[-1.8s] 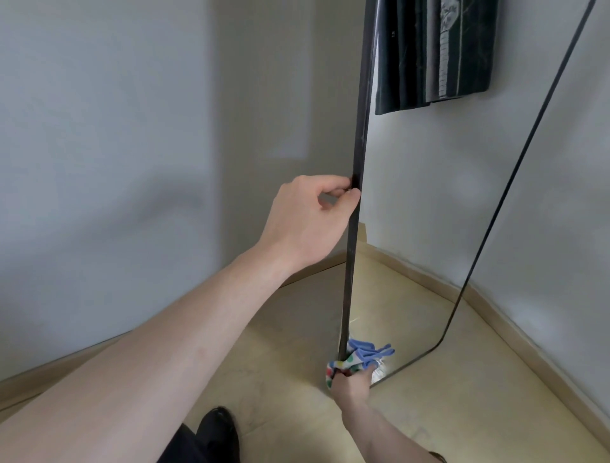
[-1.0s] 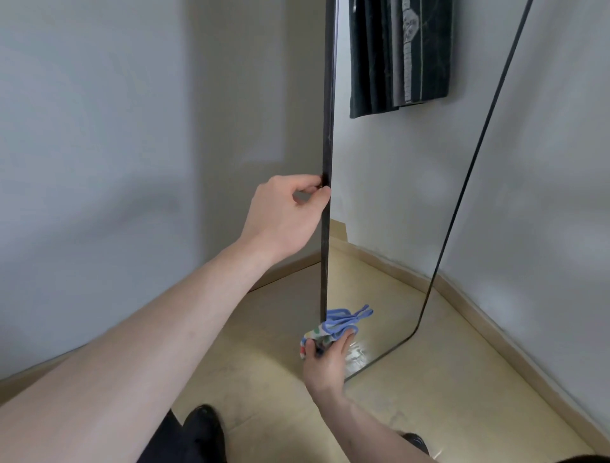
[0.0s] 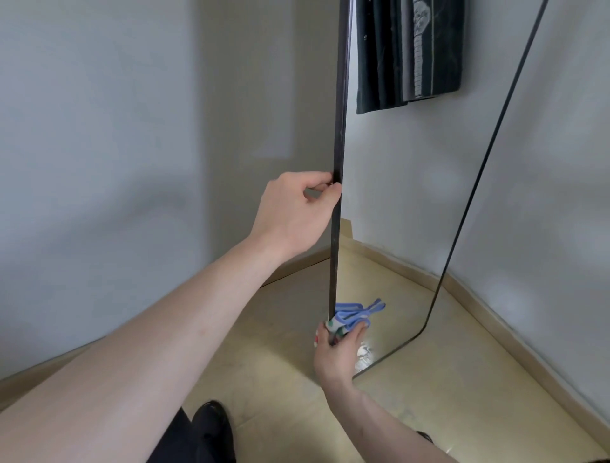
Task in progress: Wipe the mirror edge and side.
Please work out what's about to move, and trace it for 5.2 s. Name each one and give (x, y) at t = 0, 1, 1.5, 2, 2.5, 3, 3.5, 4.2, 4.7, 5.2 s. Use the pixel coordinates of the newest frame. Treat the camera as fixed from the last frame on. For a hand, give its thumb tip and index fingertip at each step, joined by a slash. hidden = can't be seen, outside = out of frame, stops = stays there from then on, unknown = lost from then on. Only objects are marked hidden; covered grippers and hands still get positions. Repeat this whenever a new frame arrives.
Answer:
polka-dot rag with blue trim: (350, 320) (349, 368) (362, 356) (375, 345) (336, 345) (341, 271) (339, 309) (360, 185) (357, 260) (423, 239)
left hand: (343, 177)/(353, 186) (334, 172)/(332, 197) (338, 178)/(331, 199) (341, 182)/(341, 193) (337, 182)/(351, 187) (321, 169)/(340, 177) (317, 162)/(336, 181) (293, 156)/(324, 154) (305, 164)/(327, 151) (325, 163)/(336, 150)
right hand: (323, 324)/(349, 317) (326, 392)/(355, 369) unknown

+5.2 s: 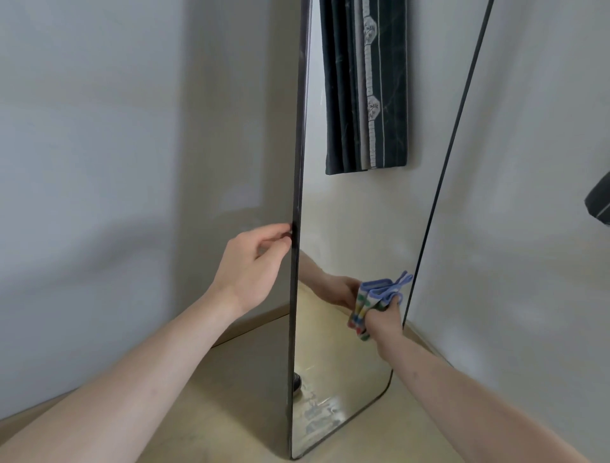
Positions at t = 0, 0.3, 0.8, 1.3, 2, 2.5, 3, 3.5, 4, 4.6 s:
polka-dot rag with blue trim: (378, 299) (400, 292) (323, 348) (303, 327) (337, 380) (393, 328) (380, 347) (403, 242) (390, 132) outside
left hand: (283, 236)/(294, 224) (289, 237)/(294, 227) (291, 243)/(293, 229) (288, 238)/(291, 227) (285, 233)/(297, 240) (287, 233)/(297, 239) (289, 240)/(298, 232) (289, 240)/(302, 212) (288, 156)/(310, 120) outside
right hand: (369, 306)/(387, 293) (390, 299)/(397, 297) (306, 365)/(317, 359) (289, 338)/(323, 330) (320, 391)/(328, 388) (377, 333)/(380, 333) (369, 353)/(367, 358) (403, 254)/(410, 236) (378, 161)/(396, 112) outside

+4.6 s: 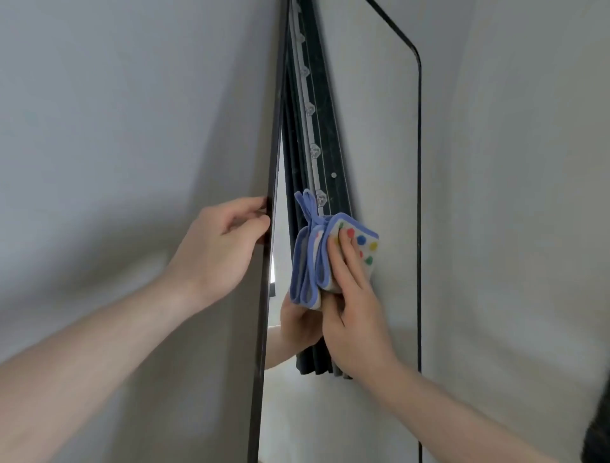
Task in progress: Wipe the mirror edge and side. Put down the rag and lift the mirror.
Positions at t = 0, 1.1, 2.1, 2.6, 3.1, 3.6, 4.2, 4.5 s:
polka-dot rag with blue trim: (341, 252) (383, 99) (496, 289) hidden hidden hidden hidden hidden
black-framed full-length mirror: (341, 353) (341, 353) (341, 353) (341, 353) (341, 353) (341, 353) (356, 337) (359, 318)
left hand: (269, 214)/(299, 212) (288, 25)/(286, 32) (315, 313)/(320, 357) unknown
right hand: (325, 288)/(332, 234) (358, 98)/(391, 109) (533, 334)/(479, 311) unknown

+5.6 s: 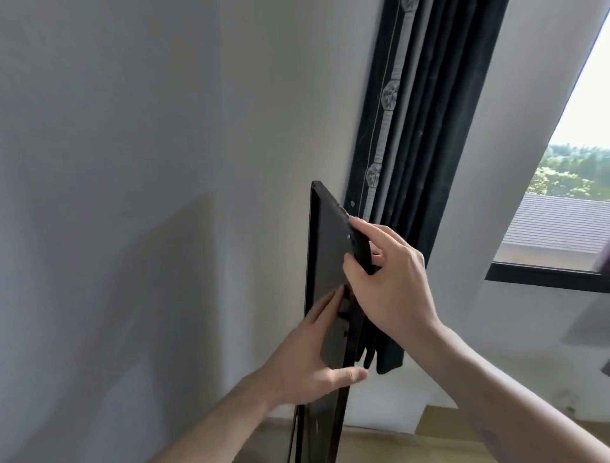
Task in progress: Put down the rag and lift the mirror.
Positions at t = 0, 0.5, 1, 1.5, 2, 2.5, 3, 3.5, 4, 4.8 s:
black-framed full-length mirror: (329, 382) (386, 353) (457, 348) (575, 346) outside outside outside outside outside outside
left hand: (370, 368)/(345, 284) (363, 205)/(352, 199) (446, 223)/(447, 228) (547, 244)/(544, 254) outside outside outside outside outside outside
right hand: (351, 256)/(352, 214) (471, 256)/(467, 221) (602, 288)/(603, 288) outside outside outside outside outside outside outside

